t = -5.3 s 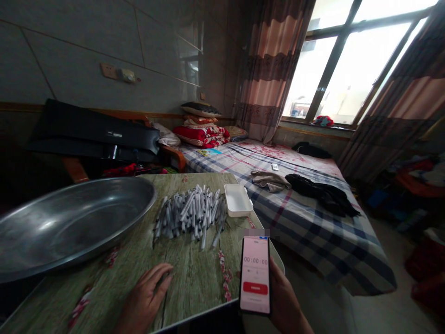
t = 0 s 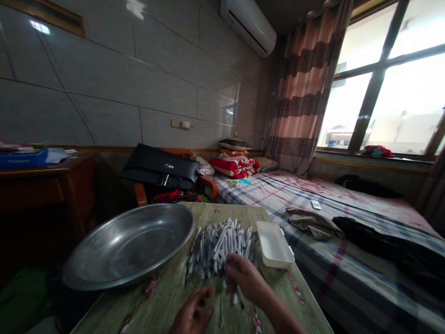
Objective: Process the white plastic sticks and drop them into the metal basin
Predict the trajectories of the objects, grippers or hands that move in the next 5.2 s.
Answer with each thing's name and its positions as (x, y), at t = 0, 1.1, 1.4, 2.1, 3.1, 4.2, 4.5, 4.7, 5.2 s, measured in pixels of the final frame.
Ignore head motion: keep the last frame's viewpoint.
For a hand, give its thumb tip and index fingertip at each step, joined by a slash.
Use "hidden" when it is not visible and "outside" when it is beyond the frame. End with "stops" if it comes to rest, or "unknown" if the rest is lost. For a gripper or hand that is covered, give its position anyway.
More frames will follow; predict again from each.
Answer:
left hand: (208, 304)/(211, 289) (212, 248)/(214, 257) (210, 249)/(214, 258) (205, 249)/(209, 257) (175, 238)/(178, 233) (198, 247)/(200, 247) (204, 253)/(204, 252) stops
right hand: (225, 266)/(223, 270) (211, 258)/(206, 264) (211, 258)/(205, 269) (204, 267)/(199, 275) (220, 261)/(211, 270) (226, 252)/(221, 272) (225, 253)/(225, 271) (223, 256)/(224, 265) (224, 255)/(224, 263)

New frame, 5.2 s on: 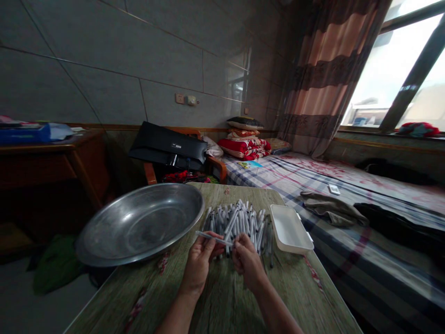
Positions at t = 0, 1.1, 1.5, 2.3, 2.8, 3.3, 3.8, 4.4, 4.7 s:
white plastic pen stick: (214, 238) (212, 237) (213, 238) (207, 238) (197, 241) (179, 240) (209, 250) (218, 270) (218, 267)
left hand: (216, 238)/(216, 237) (213, 237)/(213, 236) (213, 237)/(213, 237) (206, 235)/(208, 235) (195, 236)/(198, 232) (185, 239)/(188, 236) (211, 240)/(216, 242) (223, 245)/(224, 245) (221, 243)/(223, 241)
right hand: (236, 239)/(236, 246) (239, 236)/(233, 248) (237, 239)/(232, 242) (230, 247)/(231, 253) (235, 286)/(238, 293) (245, 255)/(245, 272) (227, 271)/(223, 264) (229, 244)/(223, 240) (239, 242)/(235, 230)

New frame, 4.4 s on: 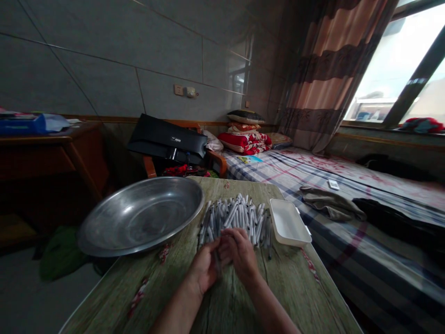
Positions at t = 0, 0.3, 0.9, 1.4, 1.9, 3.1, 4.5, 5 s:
white plastic pen stick: (218, 262) (218, 258) (172, 214) (172, 221) stops
left hand: (223, 238)/(224, 238) (221, 236)/(223, 234) (169, 223)/(172, 219) (218, 219)/(224, 218) (228, 226)/(231, 221) (219, 229)/(220, 229) (214, 228)/(217, 230) (209, 227)/(213, 229)
right hand: (229, 237)/(223, 233) (239, 235)/(234, 223) (246, 240)/(239, 227) (247, 245)/(239, 228) (246, 245)/(239, 229) (241, 229)/(240, 245) (236, 233)/(235, 238) (238, 239)/(238, 238)

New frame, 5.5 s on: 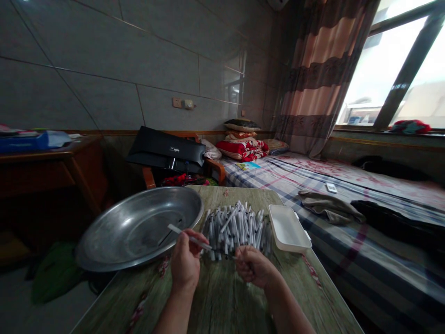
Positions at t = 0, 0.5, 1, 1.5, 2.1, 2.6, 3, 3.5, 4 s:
white plastic pen stick: (190, 238) (209, 241) (223, 254) (230, 272) (235, 255) (238, 255) (238, 253) (228, 262) (223, 266)
left hand: (185, 233)/(192, 234) (220, 243)/(219, 236) (230, 257)/(230, 255) (235, 255)/(238, 257) (237, 254)/(239, 248) (239, 255)/(238, 247) (240, 257)/(238, 250) (228, 252)/(230, 246) (222, 250)/(226, 248)
right hand: (239, 258)/(242, 259) (234, 250)/(235, 257) (237, 242)/(237, 244) (238, 240)/(238, 244) (238, 238)/(239, 246) (240, 237)/(242, 246) (242, 236)/(243, 246) (244, 238)/(239, 242) (240, 250)/(238, 243)

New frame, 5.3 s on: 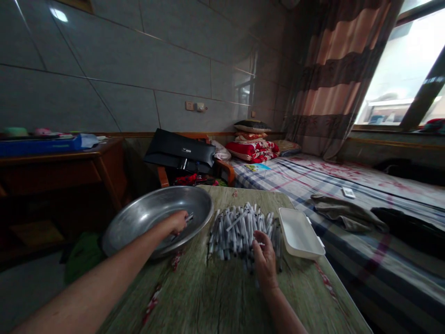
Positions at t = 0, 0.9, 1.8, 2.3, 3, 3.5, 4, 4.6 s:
white plastic pen stick: hidden hidden (228, 227) (226, 237) stops
left hand: (190, 226)/(191, 221) (255, 245)/(256, 250) (239, 239)/(249, 230) (234, 234)/(235, 229) (229, 234)/(231, 236) (233, 235)/(235, 239) (232, 235)/(234, 239) (229, 234)/(232, 238)
right hand: (254, 240)/(255, 234) (262, 237)/(260, 233) (255, 236)/(251, 252) (250, 238)/(250, 252) (245, 241)/(247, 254) (252, 238)/(248, 246) unknown

